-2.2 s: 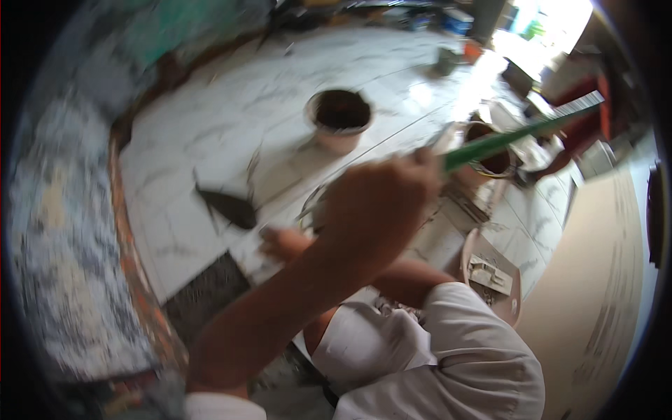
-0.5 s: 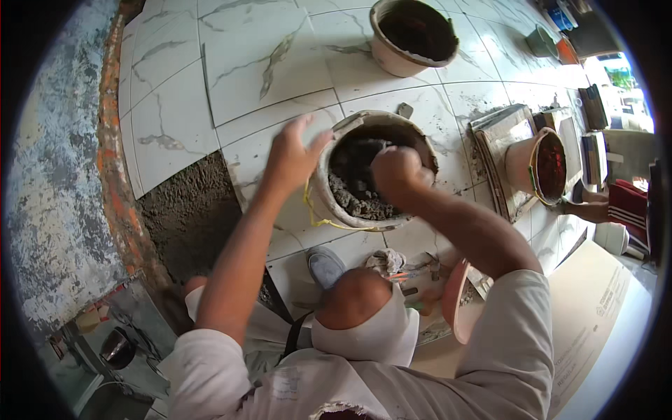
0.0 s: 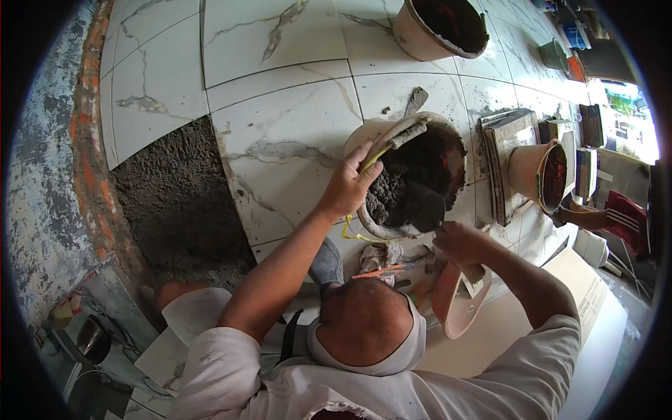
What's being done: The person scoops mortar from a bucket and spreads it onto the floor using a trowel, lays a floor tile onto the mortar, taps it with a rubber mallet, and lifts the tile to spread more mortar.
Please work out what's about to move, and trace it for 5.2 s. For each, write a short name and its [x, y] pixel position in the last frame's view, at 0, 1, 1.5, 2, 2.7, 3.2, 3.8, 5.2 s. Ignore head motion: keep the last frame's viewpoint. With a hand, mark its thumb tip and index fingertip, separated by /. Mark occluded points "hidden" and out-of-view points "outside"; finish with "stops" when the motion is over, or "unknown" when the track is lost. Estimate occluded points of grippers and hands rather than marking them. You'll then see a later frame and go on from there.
pointed steel trowel with wooden handle: [433, 217] [416, 213] [318, 233] [217, 238] [160, 232] [227, 218] [238, 222] [462, 184]
mortar bucket with yellow cord handle: [407, 174] [382, 169] [320, 205] [320, 205] [320, 205] [320, 205] [320, 205] [395, 167]
left hand: [381, 165]/[376, 145] [345, 142]/[345, 130] [143, 322]/[129, 310] [159, 378]/[142, 367] [171, 402]/[151, 383] [163, 405]/[155, 384] [163, 394]/[148, 373] [347, 170]/[339, 153]
right hand: [448, 252]/[449, 246] [419, 225]/[420, 222] [366, 272]/[357, 253] [228, 240]/[235, 229] [158, 223]/[156, 212] [221, 210]/[224, 194] [248, 215]/[253, 203] [486, 201]/[486, 196]

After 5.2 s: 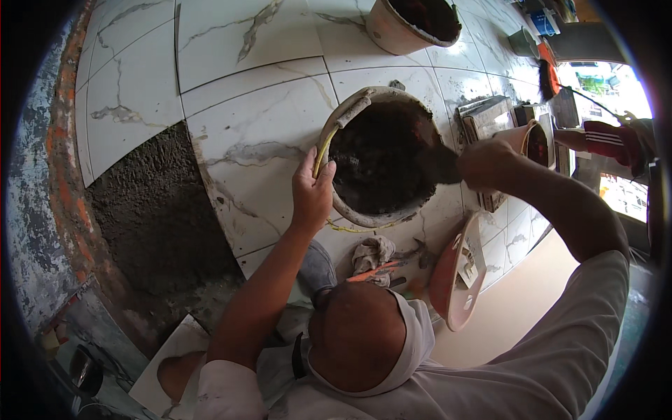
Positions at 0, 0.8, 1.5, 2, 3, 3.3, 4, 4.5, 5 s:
pointed steel trowel with wooden handle: [452, 167] [402, 199] [426, 184] [182, 244] [117, 185] [142, 225] [110, 176] [166, 126] [201, 111]
mortar bucket with yellow cord handle: [380, 157] [383, 162] [357, 164] [342, 165] stops
left hand: [333, 162]/[322, 147] [353, 184]/[342, 166] [300, 173]/[273, 143] [102, 319]/[93, 321] [116, 311]/[97, 314] stops
right hand: [479, 180]/[477, 176] [404, 219]/[402, 213] [436, 211]/[439, 212] [210, 253]/[210, 235] [121, 184]/[129, 171] [153, 219]/[153, 217] [110, 173]/[124, 167] [171, 113]/[184, 109] [202, 99]/[220, 98]

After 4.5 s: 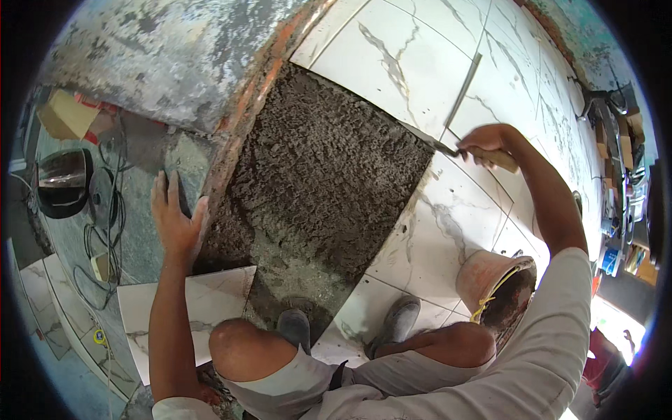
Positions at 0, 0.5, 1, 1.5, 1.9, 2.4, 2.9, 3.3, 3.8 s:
pointed steel trowel with wooden handle: [441, 146] [470, 174] [426, 197] [356, 317] [303, 226] [298, 125] [362, 157] [386, 206] [398, 219]
right hand: [456, 147]/[468, 160] [481, 171]/[489, 186] [435, 199]/[432, 211] [363, 318]/[358, 329] [318, 257]/[327, 248] [271, 166]/[279, 147] [341, 169]/[347, 171] [378, 218]/[369, 218] [417, 238]/[411, 237]

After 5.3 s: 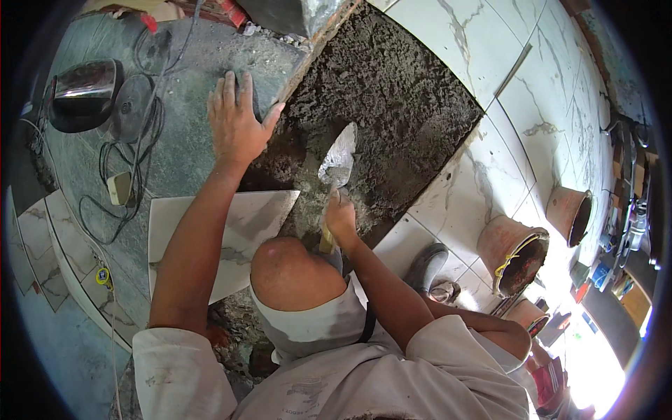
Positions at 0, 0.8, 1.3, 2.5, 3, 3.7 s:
pointed steel trowel with wooden handle: [336, 173] [331, 144] [423, 182] [531, 264] hidden hidden
white marble-pattern floor tile: [223, 244] [223, 244] [223, 244] [217, 252] [247, 283] hidden
left hand: [279, 105]/[247, 71] [281, 106]/[248, 73] [279, 106]/[247, 75] [159, 245]/[148, 242] [209, 290]/[193, 295] unknown
right hand: [334, 190]/[333, 204] [340, 163]/[349, 164] [436, 196]/[444, 185] [523, 277]/[532, 270] [527, 245]/[531, 235] [615, 184]/[629, 150]

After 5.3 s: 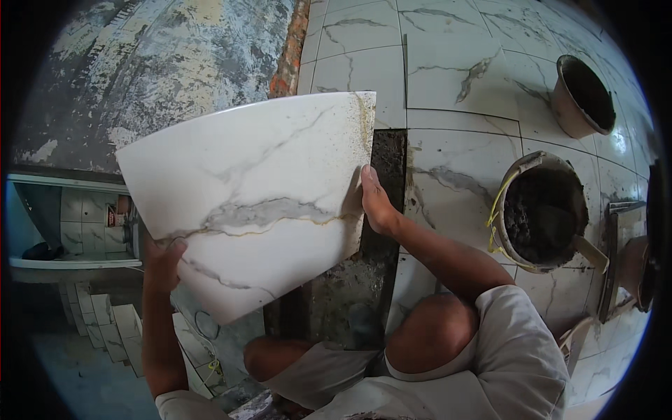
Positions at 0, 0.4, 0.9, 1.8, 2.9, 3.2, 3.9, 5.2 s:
white marble-pattern floor tile: [257, 199] [245, 180] [278, 201] [363, 191] [357, 190] [360, 190] [361, 191] [356, 187]
left hand: [176, 233]/[170, 210] [161, 202]/[145, 174] [178, 208]/[174, 184] [309, 182]/[305, 185] [306, 186]/[303, 187] [307, 186]/[303, 187] [310, 188]/[303, 191] [351, 171]/[339, 144]
right hand: [363, 168]/[362, 168] [215, 198]/[236, 93] [390, 228]/[366, 235] [420, 198]/[421, 213] [403, 205]/[409, 214] [401, 202]/[411, 208] [399, 213]/[414, 211] [368, 171]/[388, 151]

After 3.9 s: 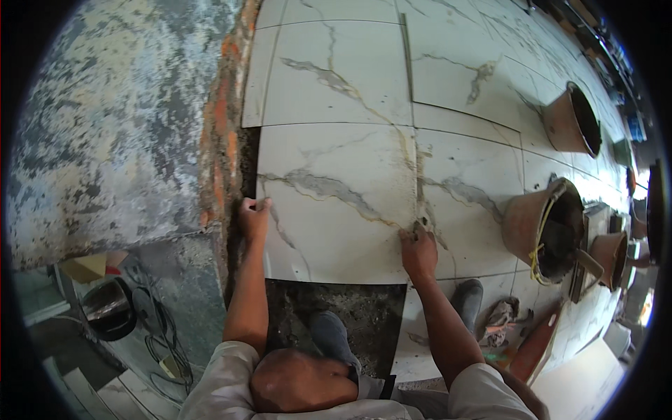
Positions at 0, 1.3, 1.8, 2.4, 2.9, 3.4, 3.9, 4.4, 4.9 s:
left hand: [268, 200]/[257, 205] [335, 178]/[316, 140] [288, 175]/[259, 156] [277, 186]/[251, 173] [307, 174]/[292, 146] [332, 158]/[319, 124] [327, 158]/[317, 127] [322, 159]/[309, 123] [337, 175]/[316, 119]
right hand: [404, 234]/[417, 228] [365, 181]/[390, 155] [401, 239]/[420, 224] [390, 265]/[405, 252] [341, 231]/[369, 197] [363, 220]/[389, 201] [366, 217]/[393, 194] [510, 352]/[515, 341] [491, 386]/[497, 382]

